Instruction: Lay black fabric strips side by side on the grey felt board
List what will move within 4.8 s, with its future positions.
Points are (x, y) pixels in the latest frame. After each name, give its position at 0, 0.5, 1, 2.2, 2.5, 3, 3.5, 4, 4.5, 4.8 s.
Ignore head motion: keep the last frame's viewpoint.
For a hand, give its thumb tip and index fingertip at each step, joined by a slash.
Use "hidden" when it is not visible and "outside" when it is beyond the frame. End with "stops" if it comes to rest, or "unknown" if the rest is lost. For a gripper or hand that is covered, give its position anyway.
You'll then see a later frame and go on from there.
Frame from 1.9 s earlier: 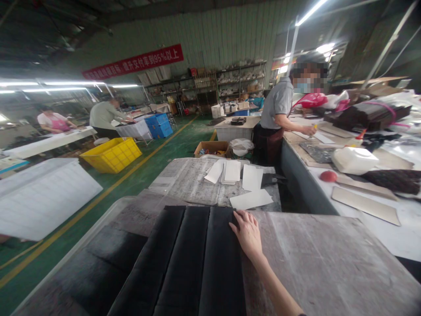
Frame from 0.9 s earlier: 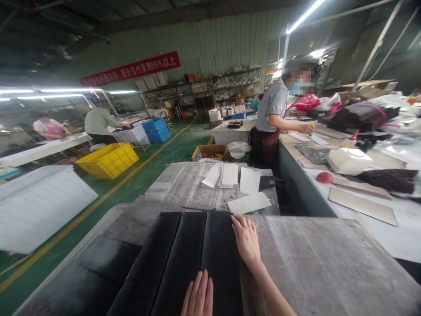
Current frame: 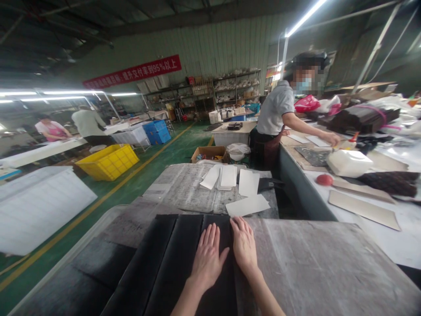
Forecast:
black fabric strip: (216, 262) (216, 262) (217, 261) (216, 262) (216, 262) (216, 265) (216, 266) (216, 271) stops
left hand: (225, 247)/(220, 227) (226, 251)/(220, 230) (226, 253)/(221, 231) (228, 245)/(221, 225) (227, 245)/(221, 225) (227, 250)/(221, 231) (225, 255)/(222, 237) stops
right hand: (237, 231)/(230, 219) (236, 231)/(231, 219) (237, 232)/(232, 218) (235, 232)/(229, 218) (235, 233)/(228, 221) (235, 232)/(228, 221) (238, 229)/(231, 217) (238, 238)/(228, 226) stops

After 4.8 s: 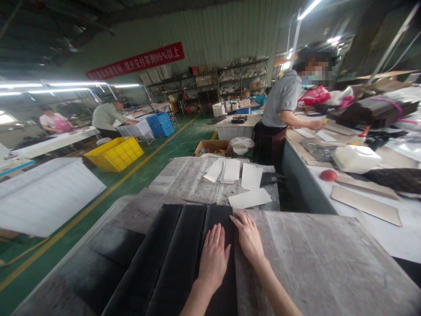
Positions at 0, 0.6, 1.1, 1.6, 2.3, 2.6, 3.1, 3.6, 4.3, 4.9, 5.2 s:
black fabric strip: (218, 257) (218, 259) (218, 262) (217, 264) (217, 269) (217, 270) (218, 270) (217, 270) (217, 274) stops
right hand: (239, 226)/(230, 217) (237, 227)/(227, 221) (238, 227)/(227, 220) (241, 227)/(228, 221) (238, 229)/(226, 227) (239, 230)/(226, 227) (241, 240)/(229, 233) stops

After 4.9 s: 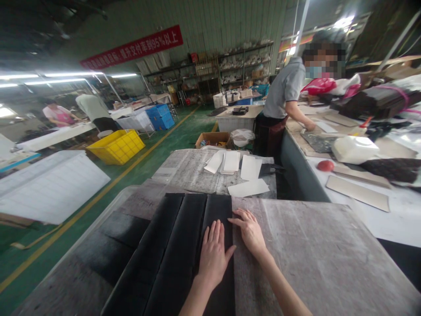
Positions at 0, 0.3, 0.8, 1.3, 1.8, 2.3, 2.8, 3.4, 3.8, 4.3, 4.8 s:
black fabric strip: (216, 252) (217, 252) (216, 255) (216, 257) (216, 259) (215, 261) (215, 265) (214, 270) stops
left hand: (233, 245)/(225, 224) (233, 247)/(224, 225) (226, 251)/(224, 232) (226, 254)/(223, 234) (226, 257)/(223, 236) (226, 257)/(222, 239) (224, 265)/(224, 245) (225, 279)/(225, 256) (225, 278)/(225, 254) (224, 281)/(225, 257) (229, 277)/(223, 250)
right hand: (241, 223)/(228, 218) (241, 223)/(228, 218) (238, 224)/(227, 222) (235, 226)/(225, 225) (236, 225)/(225, 227) (238, 235)/(226, 232) (237, 240)/(225, 234) (236, 242)/(223, 242) stops

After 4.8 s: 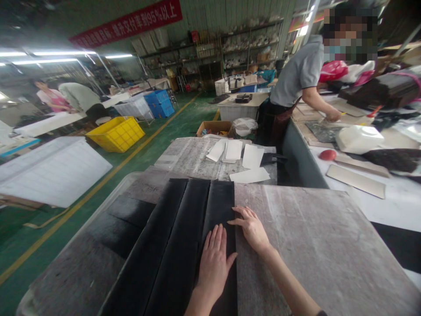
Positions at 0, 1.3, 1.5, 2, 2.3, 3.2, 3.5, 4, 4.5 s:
black fabric strip: (219, 244) (219, 243) (219, 243) (218, 254) (218, 256) (217, 257) (217, 260) (215, 268) (211, 275)
left hand: (232, 251)/(227, 229) (232, 256)/(227, 234) (232, 256)/(227, 234) (223, 264)/(220, 241) (219, 272)/(215, 248) (209, 267)/(209, 247) (197, 272)/(199, 255) (189, 278)/(194, 266) (186, 299)/(192, 289)
right hand: (238, 222)/(227, 221) (243, 219)/(230, 216) (247, 220)/(236, 215) (239, 242)/(229, 230) (239, 242)/(230, 231) (239, 242)/(229, 230) (239, 241)/(229, 229) (239, 241)/(233, 228) (226, 262)/(224, 244)

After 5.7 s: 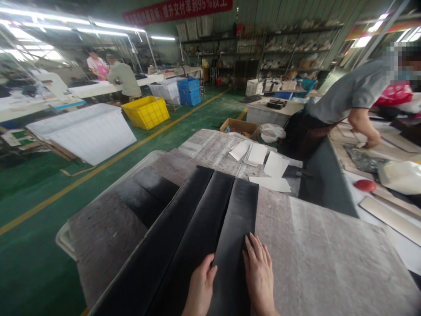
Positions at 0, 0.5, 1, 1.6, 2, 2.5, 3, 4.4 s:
black fabric strip: (235, 249) (236, 241) (235, 241) (236, 245) (237, 241) (233, 242) (231, 264) (232, 269)
left hand: (214, 264)/(219, 256) (206, 278)/(215, 256) (222, 278)/(224, 261) (226, 275)/(225, 254) (226, 277)/(226, 255) (207, 248)/(206, 228) (203, 252)/(205, 236) (208, 274)/(213, 281)
right hand: (245, 253)/(245, 237) (244, 252)/(245, 236) (244, 253)/(245, 237) (244, 250)/(246, 234) (235, 249)/(236, 233) (235, 249)/(235, 233) (237, 249)/(234, 233) (242, 272)/(246, 271)

